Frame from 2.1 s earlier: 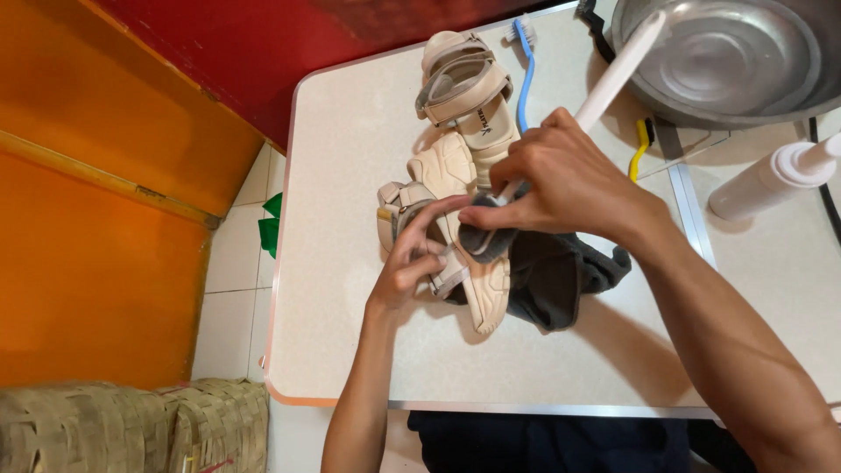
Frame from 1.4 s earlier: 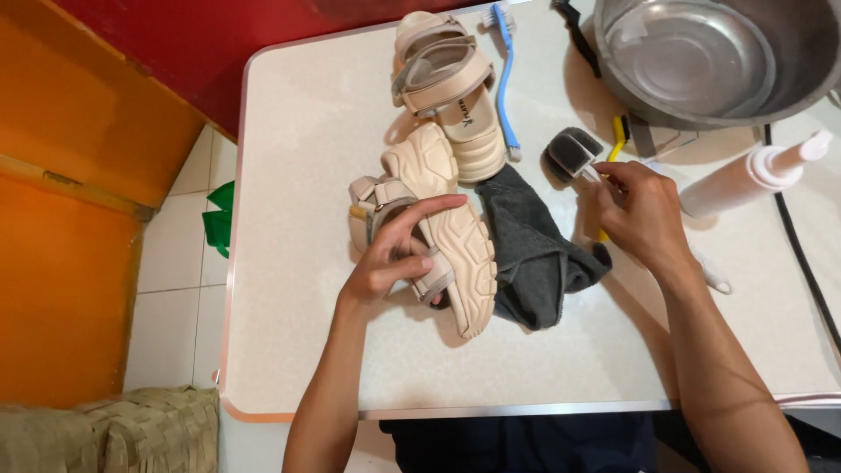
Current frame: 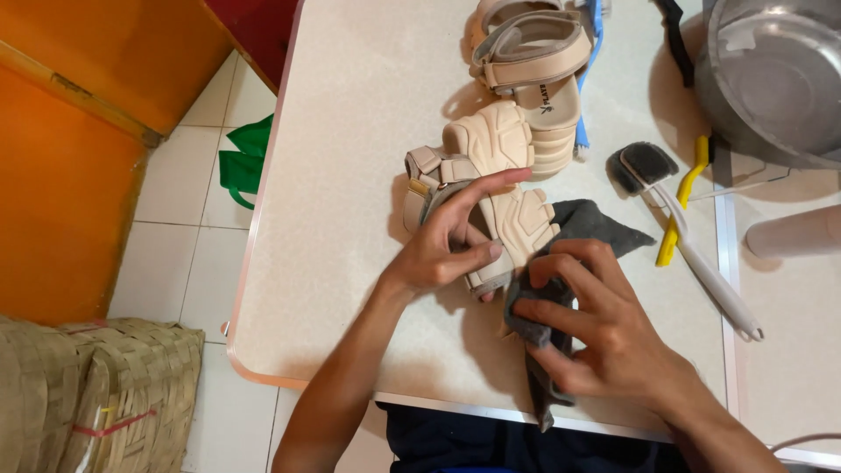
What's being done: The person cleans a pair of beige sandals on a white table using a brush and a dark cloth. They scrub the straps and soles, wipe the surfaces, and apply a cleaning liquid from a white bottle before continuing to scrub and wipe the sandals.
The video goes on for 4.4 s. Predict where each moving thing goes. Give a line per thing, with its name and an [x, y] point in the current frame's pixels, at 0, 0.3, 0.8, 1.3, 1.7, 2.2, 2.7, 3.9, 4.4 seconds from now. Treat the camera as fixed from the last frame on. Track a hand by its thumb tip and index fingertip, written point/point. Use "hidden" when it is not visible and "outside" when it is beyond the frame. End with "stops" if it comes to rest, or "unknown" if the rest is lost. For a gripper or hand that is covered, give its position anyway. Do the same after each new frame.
dark gray cloth: [559, 282] [556, 282] [554, 283] [559, 280] [552, 290] [546, 286] [558, 274] [561, 281] [631, 280]
left hand: [504, 247]/[521, 178] [507, 251]/[525, 180] [512, 252]/[528, 178] [510, 249]/[526, 176] [518, 254]/[534, 182] [516, 257]/[535, 187] [513, 254]/[536, 187] [519, 252]/[543, 191] [500, 223]/[525, 177]
right hand: [527, 326]/[517, 309] [531, 285]/[523, 268] [540, 283]/[533, 271] [535, 285]/[530, 293] [532, 283]/[533, 292] [536, 285]/[526, 286] [550, 284]/[531, 274] [535, 332]/[535, 306] [691, 255]/[688, 239]

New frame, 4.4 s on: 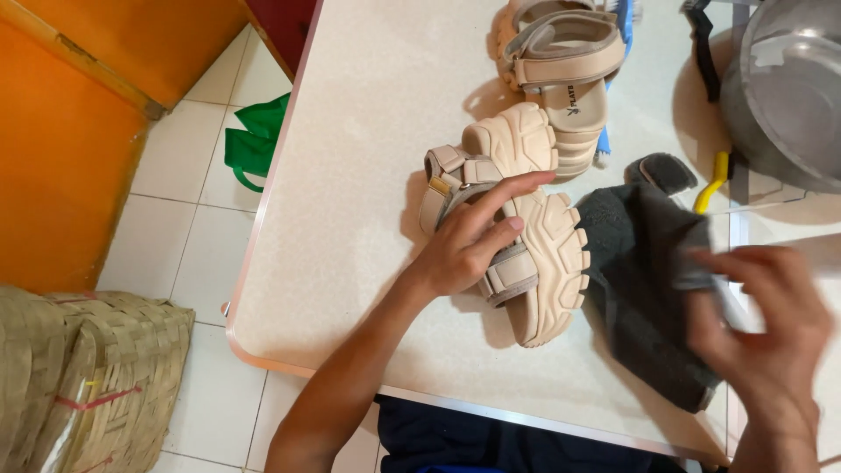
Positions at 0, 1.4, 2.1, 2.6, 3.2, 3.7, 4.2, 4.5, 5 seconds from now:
beige sandal: [522, 221] [525, 242] [490, 305] [490, 307] [503, 312] [504, 316] [510, 314] [508, 315] [519, 312]
left hand: [520, 221]/[547, 177] [377, 130]/[397, 119] [469, 180]/[489, 172] [460, 199]/[484, 174] [509, 287]/[497, 288] [497, 299]/[483, 299] [500, 288]/[491, 287] [499, 289]/[491, 290] [518, 301]/[517, 279]
right hand: [705, 269]/[703, 252] [579, 314]/[661, 261] [596, 378]/[602, 309] [493, 298]/[487, 262] [542, 270]/[554, 263] [557, 327]/[565, 322] [560, 311]/[574, 302] [546, 293]/[558, 280] [540, 271]/[539, 265]

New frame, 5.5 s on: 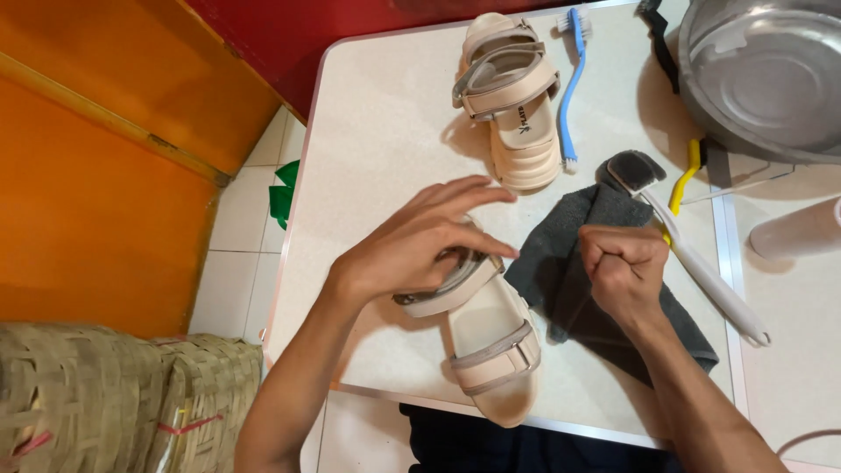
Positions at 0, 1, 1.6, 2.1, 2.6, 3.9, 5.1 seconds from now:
beige sandal: [481, 315] [430, 264] [450, 265] [457, 253] [449, 255] [432, 240] [443, 242]
white pump bottle: [799, 230] [799, 230] hidden hidden hidden [523, 320] [518, 315]
left hand: [443, 252]/[513, 257] [377, 249]/[376, 242] [394, 327]/[371, 313] [463, 296]/[468, 289] [457, 272]/[437, 256] [465, 294]/[450, 279] [466, 288]/[447, 262]
right hand: [605, 268]/[610, 283] [638, 247]/[629, 245] [763, 197]/[756, 180] unknown

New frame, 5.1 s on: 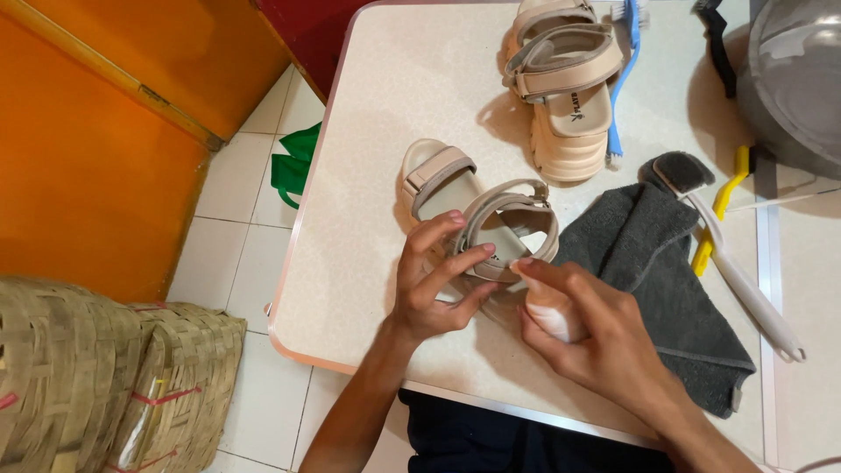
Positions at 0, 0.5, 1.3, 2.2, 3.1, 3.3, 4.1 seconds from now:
beige sandal: [481, 226] [481, 227] [480, 228] [490, 239] [490, 239] [490, 239] [499, 243]
white-handled sponge brush: [720, 250] [720, 250] [720, 250] [720, 250] [712, 227] [765, 210] [762, 247]
white pump bottle: [552, 310] [554, 313] [579, 298] outside stops
left hand: [500, 277]/[488, 248] [501, 276]/[489, 256] [506, 283]/[491, 261] [417, 119]/[429, 118] [482, 152]/[479, 172] [476, 146]/[479, 165] [494, 261]/[496, 213]
right hand: [523, 314]/[525, 266] [520, 312]/[518, 269] [546, 297]/[559, 258] outside [711, 208]/[722, 207] [746, 206]/[763, 208] [695, 263]/[720, 245]

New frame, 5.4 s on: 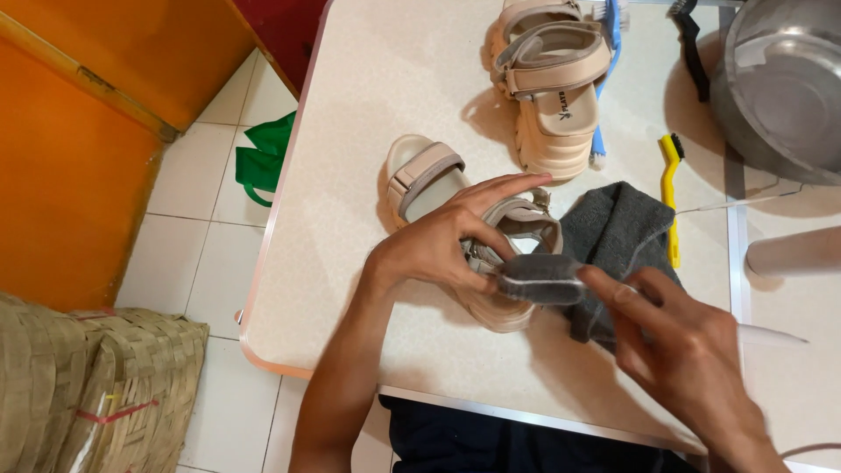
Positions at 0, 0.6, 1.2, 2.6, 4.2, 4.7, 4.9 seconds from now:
white-handled sponge brush: [631, 300] [632, 298] [654, 290] [641, 298] hidden outside outside
left hand: [512, 293]/[520, 279] [516, 299]/[520, 283] [510, 289]/[505, 289] [518, 294]/[526, 283] [521, 287]/[538, 281] stops
right hand: [626, 300]/[588, 270] [630, 297]/[601, 269] [660, 302]/[623, 271] [629, 299]/[598, 266] outside outside outside

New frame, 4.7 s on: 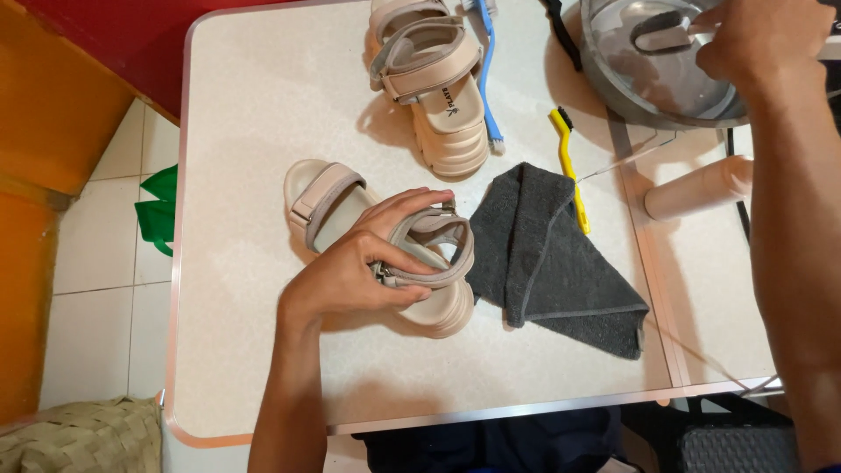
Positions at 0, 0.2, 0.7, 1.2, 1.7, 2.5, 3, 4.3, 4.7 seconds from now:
beige sandal: [384, 243] [377, 249] [369, 251] [367, 250] [369, 251] stops
white-handled sponge brush: [703, 29] [716, 15] [530, 246] [517, 261] [554, 257] [573, 245] [545, 271] [545, 259] [557, 258]
left hand: [433, 293]/[444, 283] [427, 294]/[441, 282] [425, 297]/[434, 274] [427, 302]/[440, 262] [425, 296]/[403, 286] [429, 297]/[412, 285] [428, 298]/[434, 277] [429, 300]/[406, 287] [432, 299]/[408, 288]
right hand: [706, 57]/[695, 20] [732, 38]/[708, 19] [515, 246]/[477, 226] [520, 263]/[467, 240] [564, 262]/[516, 238] [582, 255]/[538, 231] [540, 279]/[496, 247] [555, 271]/[506, 241] [565, 259]/[522, 238]

